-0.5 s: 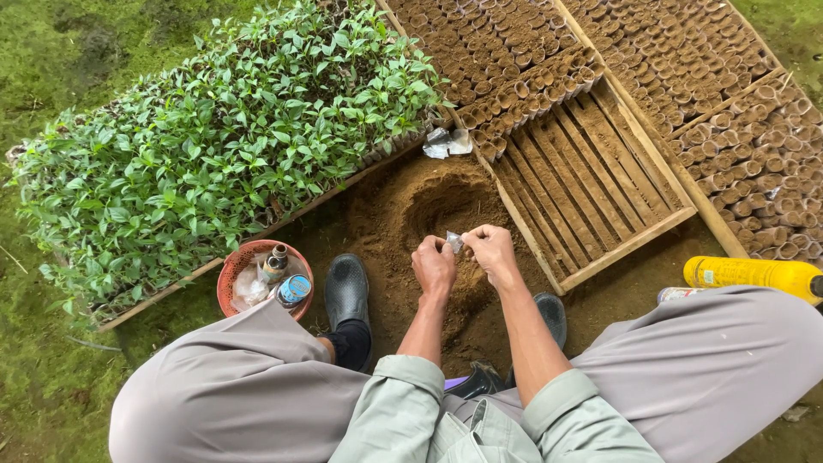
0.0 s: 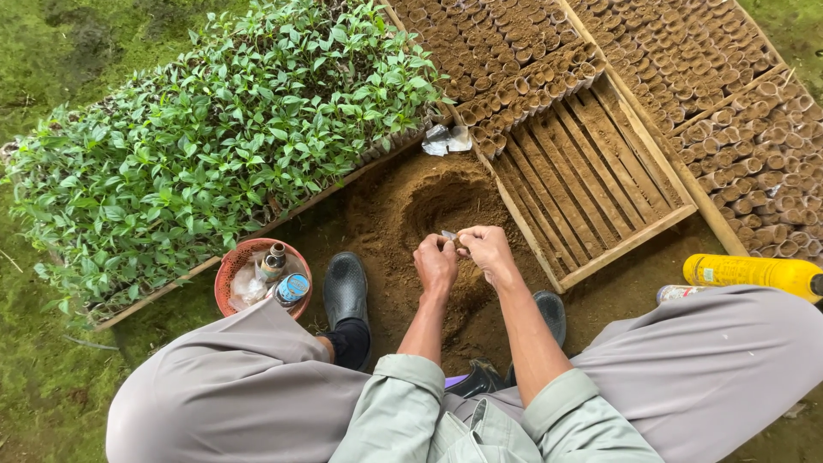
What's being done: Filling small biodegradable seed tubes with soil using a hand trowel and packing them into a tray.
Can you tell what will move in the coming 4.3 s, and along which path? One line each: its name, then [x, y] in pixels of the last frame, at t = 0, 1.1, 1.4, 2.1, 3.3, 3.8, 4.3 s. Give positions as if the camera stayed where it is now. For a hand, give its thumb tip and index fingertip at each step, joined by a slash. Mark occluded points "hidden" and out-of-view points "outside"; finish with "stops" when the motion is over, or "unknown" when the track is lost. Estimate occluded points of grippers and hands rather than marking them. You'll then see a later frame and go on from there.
small translucent seed tube: [450, 239] [452, 234] [449, 234] [450, 241] [446, 242] [421, 238] [426, 232]
left hand: [452, 245]/[453, 244] [454, 237]/[451, 237] [449, 236]/[445, 237] [447, 234]/[455, 241] [436, 235]/[442, 234] [411, 230]/[419, 226] [413, 224]/[426, 222]
right hand: [462, 237]/[459, 233] [463, 237]/[461, 232] [463, 234]/[461, 229] [455, 239]/[454, 233] [448, 259]/[452, 259] [440, 239]/[437, 221] [431, 263]/[424, 239]

